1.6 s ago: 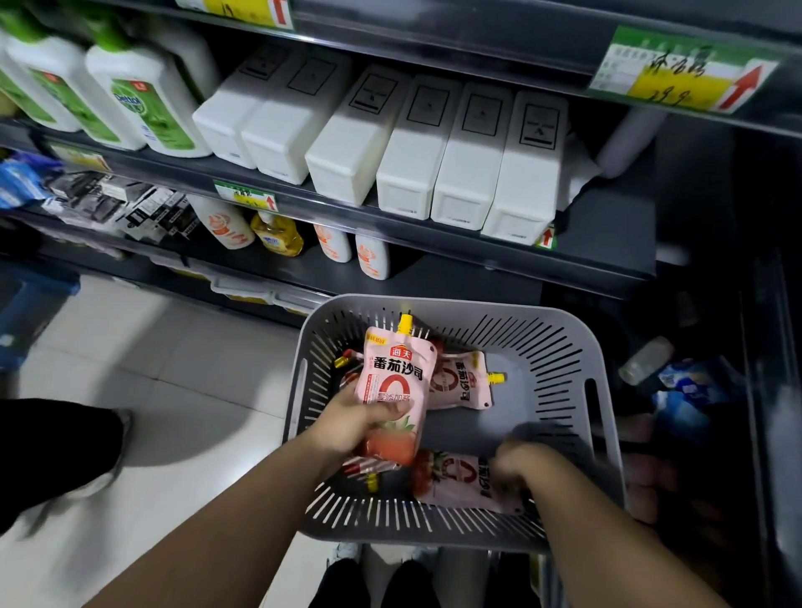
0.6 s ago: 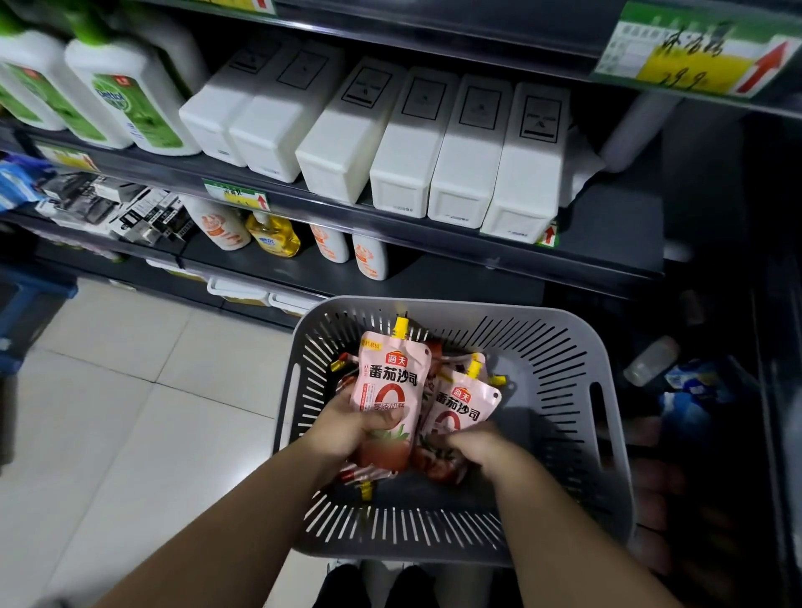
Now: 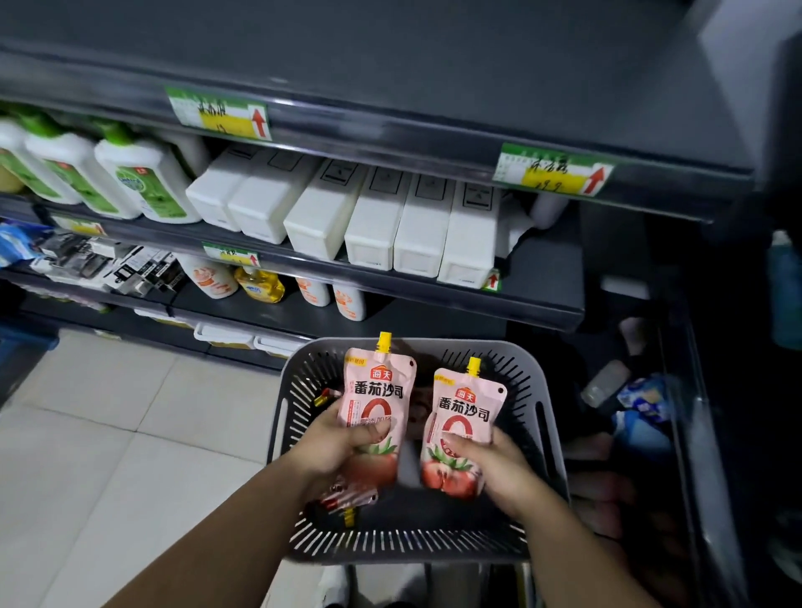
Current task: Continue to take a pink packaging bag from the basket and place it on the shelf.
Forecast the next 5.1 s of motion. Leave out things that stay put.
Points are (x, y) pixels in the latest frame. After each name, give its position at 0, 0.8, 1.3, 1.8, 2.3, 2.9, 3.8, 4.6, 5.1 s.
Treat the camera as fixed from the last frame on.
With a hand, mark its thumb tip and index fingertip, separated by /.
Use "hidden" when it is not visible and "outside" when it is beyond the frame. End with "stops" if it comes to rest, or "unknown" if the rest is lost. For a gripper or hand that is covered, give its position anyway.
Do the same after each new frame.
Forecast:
pink ketchup pouch with yellow cap: (375, 414) (620, 484) hidden hidden hidden hidden hidden hidden hidden
pink ketchup pouch with yellow cap: (460, 430) outside hidden hidden hidden hidden hidden hidden hidden
left hand: (390, 435)/(385, 412) (547, 454)/(569, 381) unknown
right hand: (440, 445)/(447, 428) (675, 551)/(706, 485) unknown

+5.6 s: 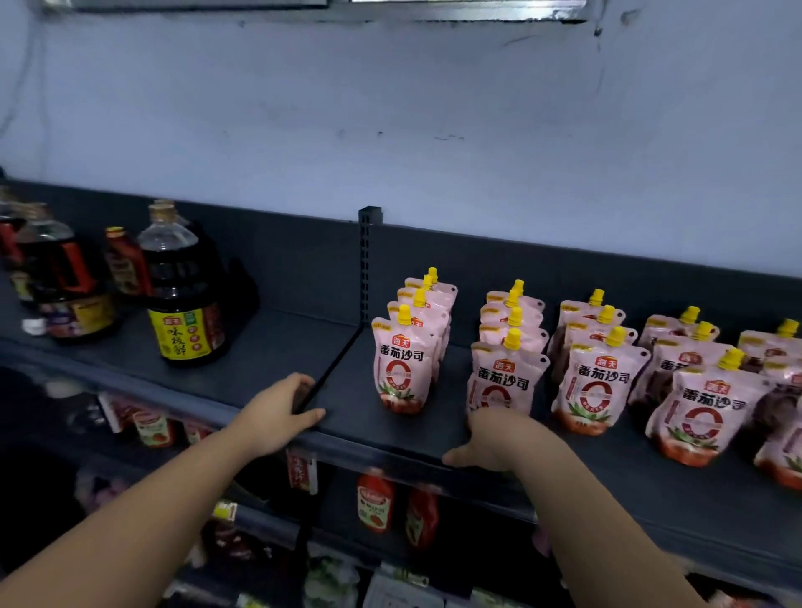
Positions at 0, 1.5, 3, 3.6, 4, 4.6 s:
left hand: (324, 410)/(312, 382) outside outside outside outside outside
right hand: (443, 456)/(474, 433) outside outside outside outside outside

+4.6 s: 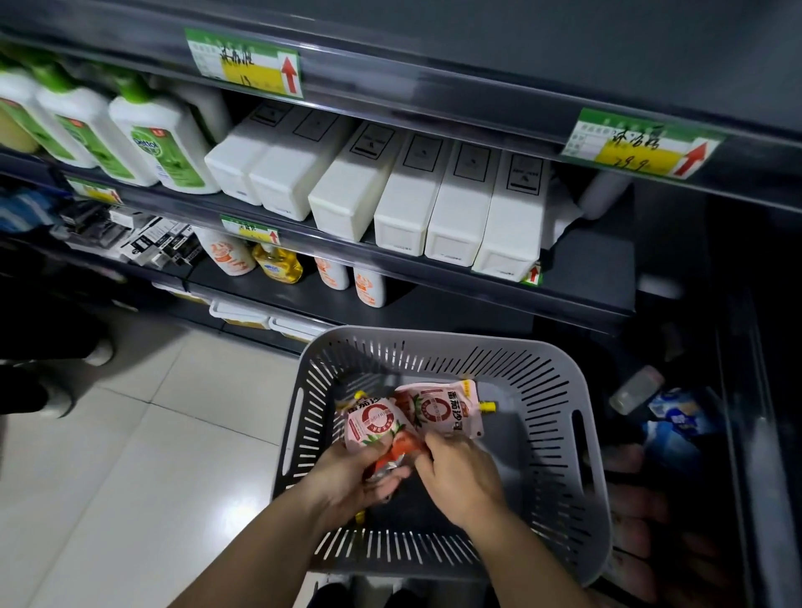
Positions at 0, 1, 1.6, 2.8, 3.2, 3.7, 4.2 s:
pink ketchup pouch with yellow cap: (381, 435) (368, 446) (365, 443) (399, 404) (455, 406) hidden hidden
pink ketchup pouch with yellow cap: (440, 409) (440, 409) (438, 409) (503, 428) (592, 490) hidden hidden
left hand: (395, 443)/(397, 451) (371, 413)/(363, 425) (373, 415)/(362, 421) (418, 403)/(409, 392) (482, 436)/(472, 391) unknown
right hand: (418, 445)/(422, 444) (442, 445)/(433, 458) (421, 395)/(422, 415) (498, 432)/(498, 418) (593, 505)/(592, 464) unknown

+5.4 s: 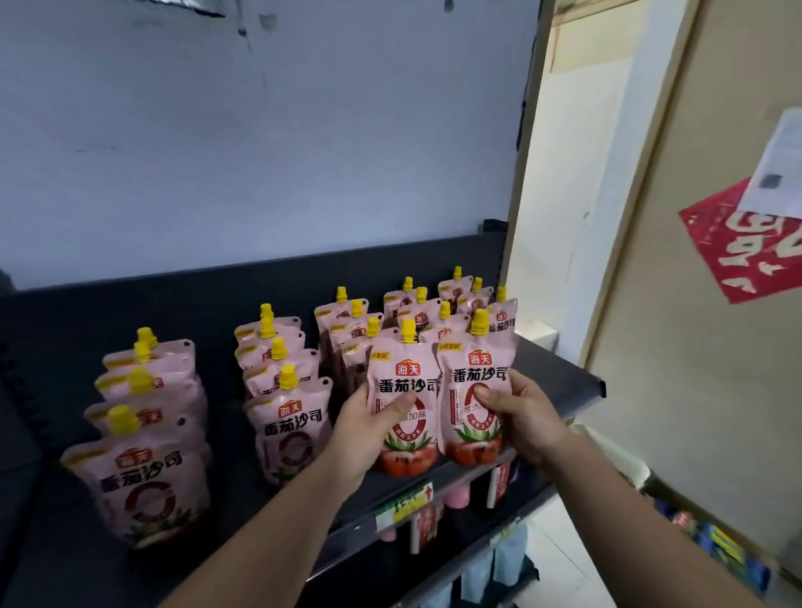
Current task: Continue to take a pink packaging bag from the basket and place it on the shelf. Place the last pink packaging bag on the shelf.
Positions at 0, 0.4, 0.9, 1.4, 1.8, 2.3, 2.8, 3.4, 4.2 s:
pink ketchup pouch with yellow cap: (405, 406) (412, 391) (410, 392) (400, 398) (401, 398) (400, 397) (404, 396) (404, 396) hidden
pink ketchup pouch with yellow cap: (476, 395) (462, 375) (464, 379) (470, 371) (470, 372) (467, 371) (473, 372) (473, 372) hidden
left hand: (414, 396)/(404, 375) (414, 387)/(403, 377) (416, 430)/(393, 393) (404, 433)/(381, 408) (403, 430)/(384, 405) (404, 429)/(381, 405) (403, 453)/(346, 420) outside unknown
right hand: (472, 397)/(465, 378) (457, 381)/(446, 366) (460, 413)/(452, 376) (465, 403)/(465, 376) (466, 402)/(466, 376) (465, 401)/(464, 378) (501, 393)/(502, 383) (374, 499)/(388, 466) unknown

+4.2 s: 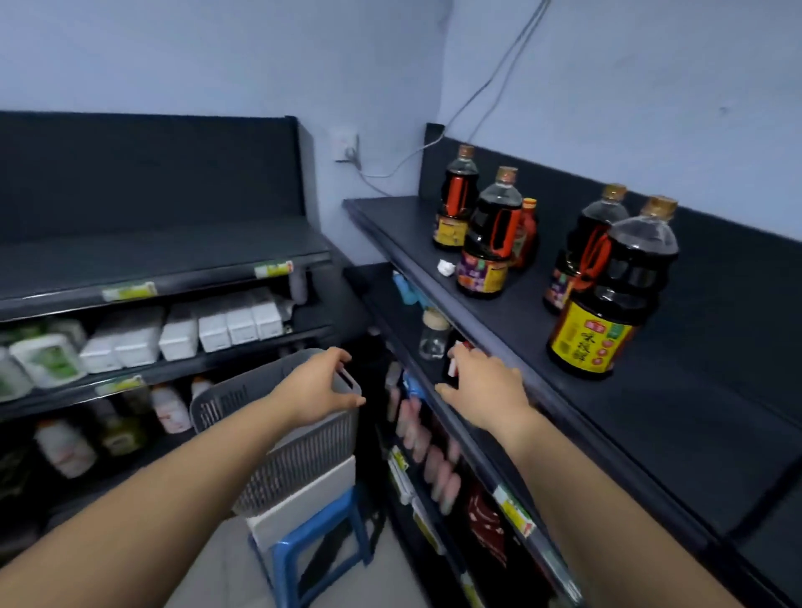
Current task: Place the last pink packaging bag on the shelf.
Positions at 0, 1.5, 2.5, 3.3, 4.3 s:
pink ketchup pouch with yellow cap: hidden (241, 447) (268, 436) (272, 407) (296, 291)
left hand: (367, 397)/(348, 357) (249, 436)/(230, 435) (244, 443)/(254, 444) (255, 412)/(253, 411) (300, 296)/(299, 295)
right hand: (436, 382)/(452, 357) (270, 431)/(267, 426) (283, 428)/(276, 432) (276, 408)/(274, 406) (312, 266)/(305, 273)

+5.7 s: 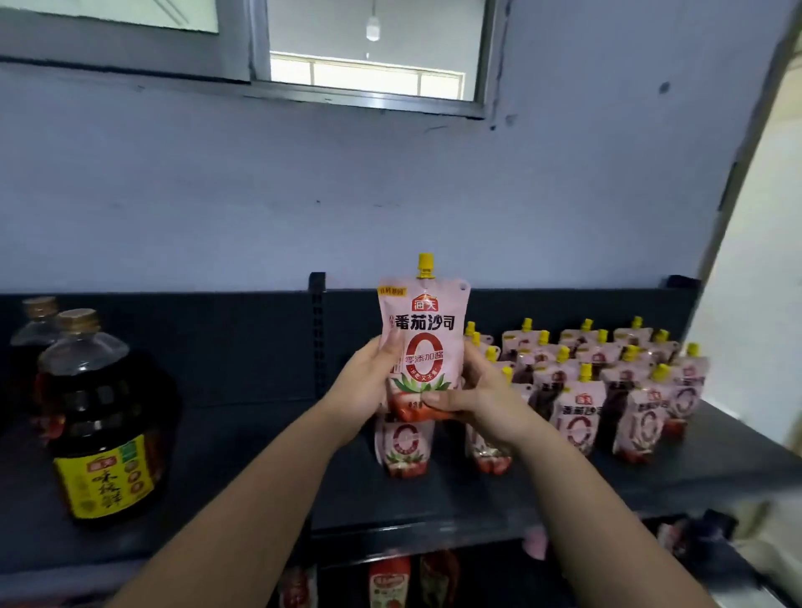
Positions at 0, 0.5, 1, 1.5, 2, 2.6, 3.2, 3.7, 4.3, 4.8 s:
pink ketchup pouch with yellow cap: (424, 347) (634, 366) (784, 403) outside (785, 398) (748, 426) (722, 421) stops
left hand: (401, 330)/(421, 336) (619, 343)/(630, 358) (773, 381)/(773, 390) outside (771, 387)/(782, 386) (756, 423)/(742, 417) (737, 463)/(710, 437) (735, 462)/(710, 436) stops
right hand: (421, 403)/(425, 348) (625, 422)/(641, 375) (777, 457)/(796, 411) outside (790, 431)/(787, 394) (746, 456)/(746, 428) (739, 454)/(728, 434) (739, 458)/(728, 438) stops

